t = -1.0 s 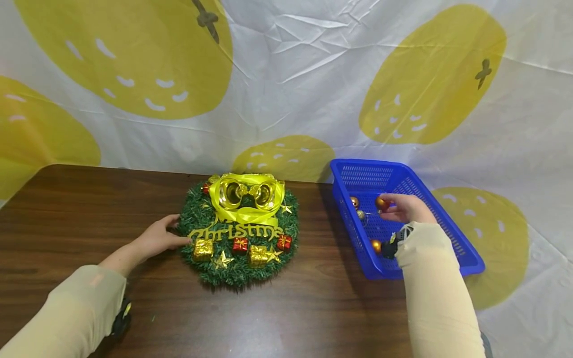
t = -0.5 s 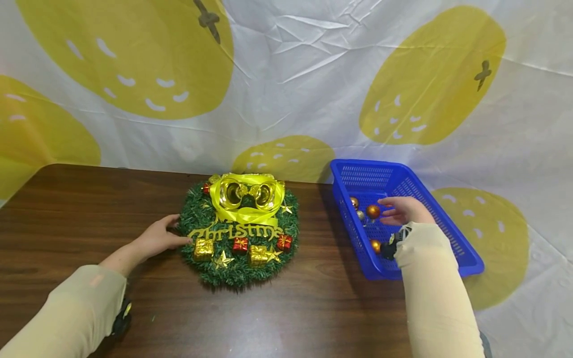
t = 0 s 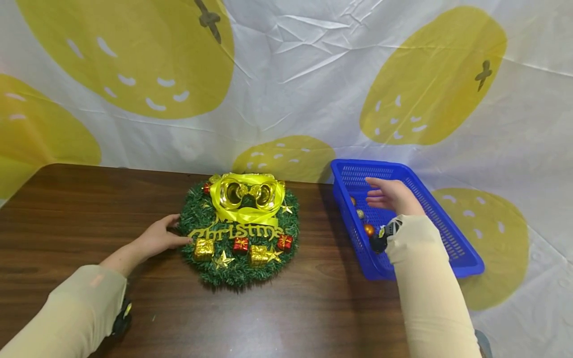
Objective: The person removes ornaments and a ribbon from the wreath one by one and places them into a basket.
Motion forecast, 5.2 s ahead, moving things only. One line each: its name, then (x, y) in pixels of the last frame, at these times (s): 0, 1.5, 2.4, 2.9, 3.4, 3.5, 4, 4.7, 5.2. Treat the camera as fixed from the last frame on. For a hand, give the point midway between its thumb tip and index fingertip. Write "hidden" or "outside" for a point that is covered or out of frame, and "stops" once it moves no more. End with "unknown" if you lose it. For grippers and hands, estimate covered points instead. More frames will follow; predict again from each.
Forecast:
yellow satin ribbon: (248, 207) (248, 207) (248, 207) (248, 207) (251, 206) (251, 206) (256, 200) (263, 188) (268, 183)
right hand: (367, 181) (298, 176) (284, 186) (281, 187) (285, 188) (286, 188) (291, 180) (305, 164) (316, 158)

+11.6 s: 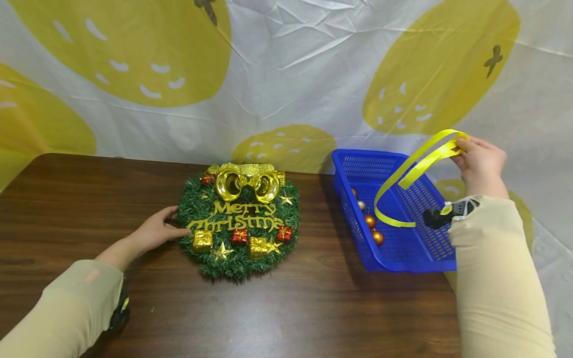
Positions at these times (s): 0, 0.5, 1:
yellow satin ribbon: (415, 169) (403, 185) hidden
right hand: (449, 137) (426, 157) unknown

